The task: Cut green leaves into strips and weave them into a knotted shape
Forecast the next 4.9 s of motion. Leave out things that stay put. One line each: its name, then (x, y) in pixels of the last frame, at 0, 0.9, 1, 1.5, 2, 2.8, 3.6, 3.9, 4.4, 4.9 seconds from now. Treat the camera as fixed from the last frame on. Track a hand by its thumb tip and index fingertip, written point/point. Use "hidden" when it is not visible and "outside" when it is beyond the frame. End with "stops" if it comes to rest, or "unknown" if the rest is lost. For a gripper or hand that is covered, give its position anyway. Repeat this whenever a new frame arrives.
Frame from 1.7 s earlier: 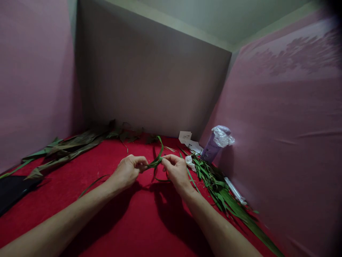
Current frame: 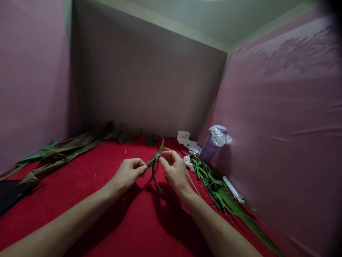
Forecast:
left hand: (151, 167)/(147, 172) (150, 164)/(148, 170) (151, 165)/(148, 171) (152, 166)/(150, 171) (153, 166)/(151, 172) (152, 167)/(151, 173) (151, 164)/(149, 170) (150, 161)/(148, 167) (152, 167)/(152, 172) (151, 166)/(152, 159)
right hand: (162, 157)/(161, 156) (155, 164)/(154, 165) (154, 165)/(154, 164) (151, 166)/(154, 169) (156, 159)/(157, 165) (164, 156)/(163, 159) (162, 157)/(160, 163) (154, 160)/(152, 169) (164, 155)/(163, 160) (161, 157)/(160, 162)

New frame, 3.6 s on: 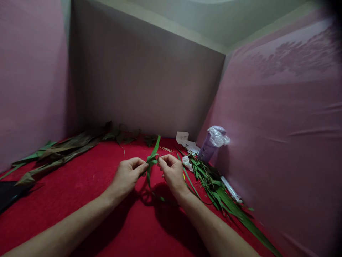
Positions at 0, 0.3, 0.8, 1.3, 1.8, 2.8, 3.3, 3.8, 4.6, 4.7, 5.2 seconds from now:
knotted green leaf strip: (152, 160) (151, 157) (154, 162) (152, 161) (149, 156) (144, 157) (146, 160) (145, 161) (149, 161) stops
left hand: (150, 165)/(149, 170) (149, 162)/(147, 168) (152, 168)/(151, 173) (151, 166)/(151, 159) (147, 162)/(148, 156) (146, 161)/(143, 167) (148, 165)/(147, 169) (149, 166)/(146, 172) (150, 164)/(148, 174) (150, 164)/(149, 176) (148, 164)/(150, 176)
right hand: (161, 158)/(159, 163) (153, 160)/(151, 169) (164, 156)/(162, 160) (160, 157)/(159, 162) (150, 162)/(151, 165) (145, 173)/(143, 177) (148, 174)/(140, 174) (148, 169)/(145, 181) (151, 162)/(152, 169) stops

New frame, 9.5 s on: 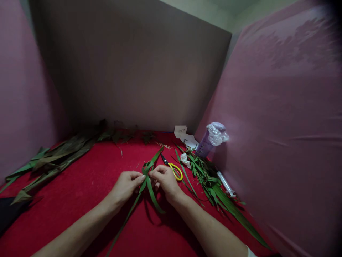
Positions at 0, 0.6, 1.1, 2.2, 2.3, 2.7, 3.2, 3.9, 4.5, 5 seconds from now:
knotted green leaf strip: (147, 170) (148, 171) (147, 171) (147, 171) (146, 171) (146, 171) (147, 172) (147, 172) (136, 163) (133, 159)
left hand: (149, 175)/(147, 186) (151, 175)/(148, 187) (151, 175)/(148, 187) (151, 176)/(147, 188) (151, 177)/(146, 188) (151, 178)/(146, 188) (152, 177)/(146, 188) (152, 178)/(146, 187) (141, 167)/(136, 177) (139, 166)/(136, 168)
right hand: (151, 173)/(153, 176) (150, 173)/(153, 175) (151, 174)/(154, 176) (148, 174)/(152, 176) (148, 174)/(151, 176) (150, 172)/(152, 174) (151, 171)/(153, 173) (150, 171)/(152, 174) (145, 181)/(147, 178) (143, 184)/(139, 181)

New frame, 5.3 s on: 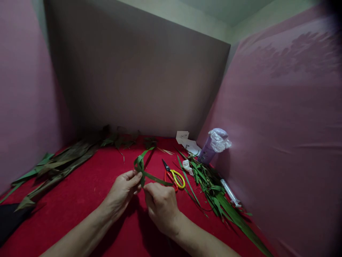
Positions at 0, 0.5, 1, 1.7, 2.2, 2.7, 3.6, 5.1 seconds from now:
knotted green leaf strip: (139, 166) (149, 174) (150, 175) (146, 172) (149, 172) (152, 174) (145, 171) (146, 171)
left hand: (145, 174)/(143, 177) (153, 181)/(146, 190) (154, 184)/(150, 193) (149, 177)/(147, 189) (150, 180)/(148, 189) (152, 183)/(152, 192) (147, 176)/(145, 186) (148, 178)/(149, 185)
right hand: (148, 193)/(145, 196) (153, 176)/(153, 174) (153, 178)/(155, 179) (150, 180)/(152, 185) (154, 173)/(155, 178) (156, 172)/(158, 179) (148, 183)/(151, 189) (150, 178)/(153, 183)

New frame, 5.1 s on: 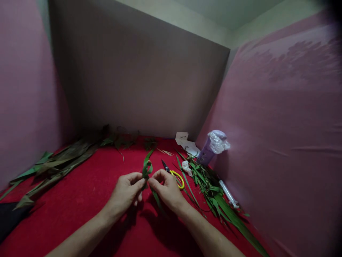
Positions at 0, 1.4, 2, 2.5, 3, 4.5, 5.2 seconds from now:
knotted green leaf strip: (146, 171) (144, 175) (147, 175) stops
right hand: (150, 178)/(153, 183) (147, 193)/(152, 194) (148, 185)/(153, 188) (149, 192)/(154, 193) (150, 184)/(154, 186) (149, 181)/(153, 185) (150, 179)/(154, 185)

